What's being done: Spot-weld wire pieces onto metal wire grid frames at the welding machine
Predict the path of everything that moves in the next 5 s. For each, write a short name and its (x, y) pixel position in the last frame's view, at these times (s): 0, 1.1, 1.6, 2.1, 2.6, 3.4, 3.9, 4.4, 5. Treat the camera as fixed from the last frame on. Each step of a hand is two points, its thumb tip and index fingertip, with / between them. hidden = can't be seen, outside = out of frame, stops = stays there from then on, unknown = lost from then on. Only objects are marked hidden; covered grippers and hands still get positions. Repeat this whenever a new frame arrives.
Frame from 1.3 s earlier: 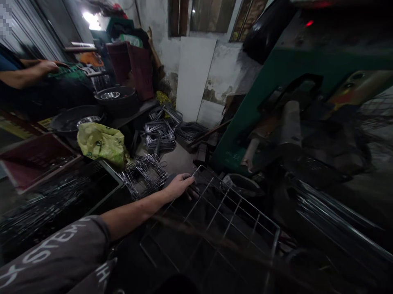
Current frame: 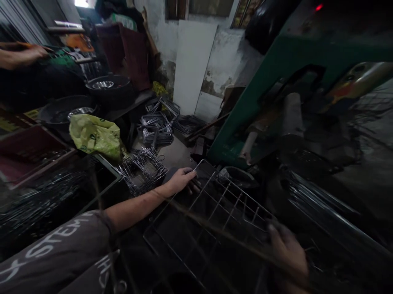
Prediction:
metal wire grid frame: (209, 229) (206, 224) (205, 226) (211, 224) (208, 216) (219, 204) (224, 203) stops
small rectangular wire loop: hidden (231, 193) (229, 192) (229, 188) (230, 184) (232, 174) stops
left hand: (199, 172)/(195, 177) (195, 171)/(193, 176) (195, 172)/(193, 177) (190, 170)/(192, 175) (185, 171)/(187, 177) (195, 160)/(197, 169) stops

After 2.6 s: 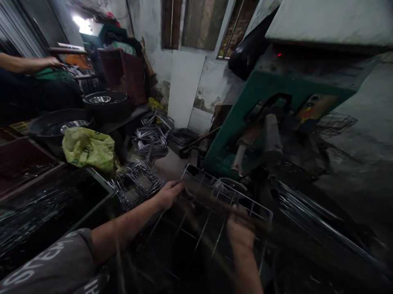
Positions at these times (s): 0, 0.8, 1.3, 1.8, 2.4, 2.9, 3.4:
metal wire grid frame: (208, 229) (217, 216) (222, 214) (221, 217) (223, 215) (222, 219) (218, 222)
small rectangular wire loop: (226, 195) (227, 185) (229, 183) (229, 184) (229, 185) stops
left hand: (185, 183)/(186, 189) (193, 173)/(194, 181) (195, 171)/(196, 180) (193, 171)/(196, 181) (193, 172)/(196, 181) (195, 171)/(194, 180) (192, 177)/(193, 186)
right hand: (234, 206)/(232, 207) (239, 190)/(238, 193) (240, 188)/(240, 192) (240, 188)/(239, 191) (241, 187)/(241, 191) (241, 187)/(241, 192) (237, 192)/(236, 195)

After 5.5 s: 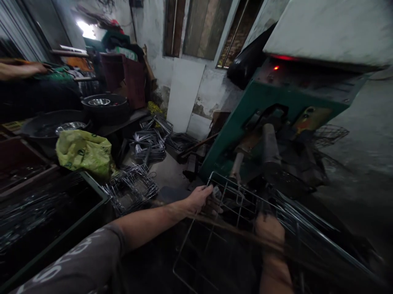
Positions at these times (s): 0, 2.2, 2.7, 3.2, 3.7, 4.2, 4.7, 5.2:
metal wire grid frame: (233, 238) (212, 248) (222, 253) (230, 244) (219, 246) (222, 247) (226, 238) (231, 231)
small rectangular wire loop: (246, 203) (237, 214) (240, 216) (244, 221) (226, 208) (226, 207) (234, 202) (238, 196)
small bent wire piece: hidden outside outside (287, 288) (246, 214) (243, 213) (248, 202) (248, 194)
left hand: (213, 185)/(214, 193) (200, 204)/(199, 206) (204, 205)/(203, 208) (207, 209)/(206, 212) (205, 210)/(205, 213) (206, 207)/(205, 211) (211, 197)/(212, 202) (214, 191)/(215, 197)
right hand: (260, 212)/(256, 219) outside unknown

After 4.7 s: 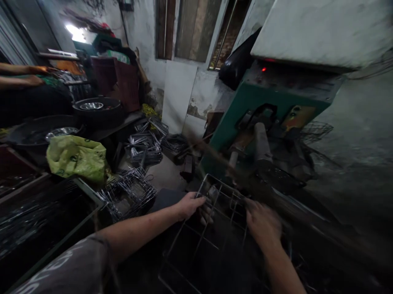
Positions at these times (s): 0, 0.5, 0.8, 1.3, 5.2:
metal wire grid frame: (224, 237) (229, 229) (229, 228) (231, 224) (213, 226)
small rectangular wire loop: (231, 201) (234, 195) (233, 194) (234, 192) (219, 180)
small bent wire piece: (244, 199) (244, 192) (242, 189) (241, 189) hidden
left hand: (208, 197)/(209, 202) (210, 191)/(213, 196) (212, 189)/(214, 195) (212, 186)/(216, 193) (179, 205)/(179, 202)
right hand: (250, 207)/(244, 200) (250, 199)/(246, 193) (251, 197)/(246, 192) (252, 195)/(246, 189) unknown

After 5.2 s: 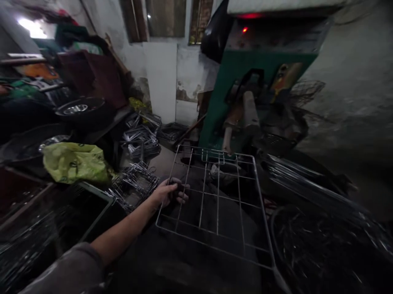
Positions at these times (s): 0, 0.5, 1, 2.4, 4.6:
metal wire grid frame: (214, 198) (213, 202) (211, 202) (212, 194) (228, 181)
small rectangular wire loop: (213, 156) (214, 160) (214, 167) (217, 166) (229, 151)
straight wire rod: hidden hidden hidden (214, 199) (228, 181)
left hand: (179, 186)/(180, 184) (179, 188)/(181, 186) (179, 190)/(181, 188) (180, 187)/(182, 188) (195, 170)/(196, 170)

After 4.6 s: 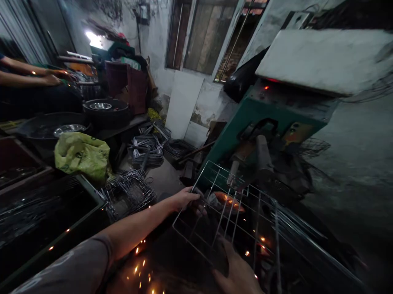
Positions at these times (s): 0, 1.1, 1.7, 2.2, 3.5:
metal wire grid frame: (230, 216) (229, 216) (229, 218) (231, 212) (225, 170)
small rectangular wire loop: (237, 185) (239, 187) (237, 187) (233, 178) (223, 148)
straight wire rod: (230, 216) (230, 215) (230, 215) (231, 209) (225, 166)
left hand: (201, 196)/(201, 196) (201, 197)/(200, 197) (201, 197)/(201, 196) (203, 192)/(202, 191) (206, 165)/(204, 164)
right hand: (218, 271)/(215, 239) (218, 268)/(216, 236) (221, 267)/(218, 233) (234, 258)/(232, 229) (244, 197)/(249, 183)

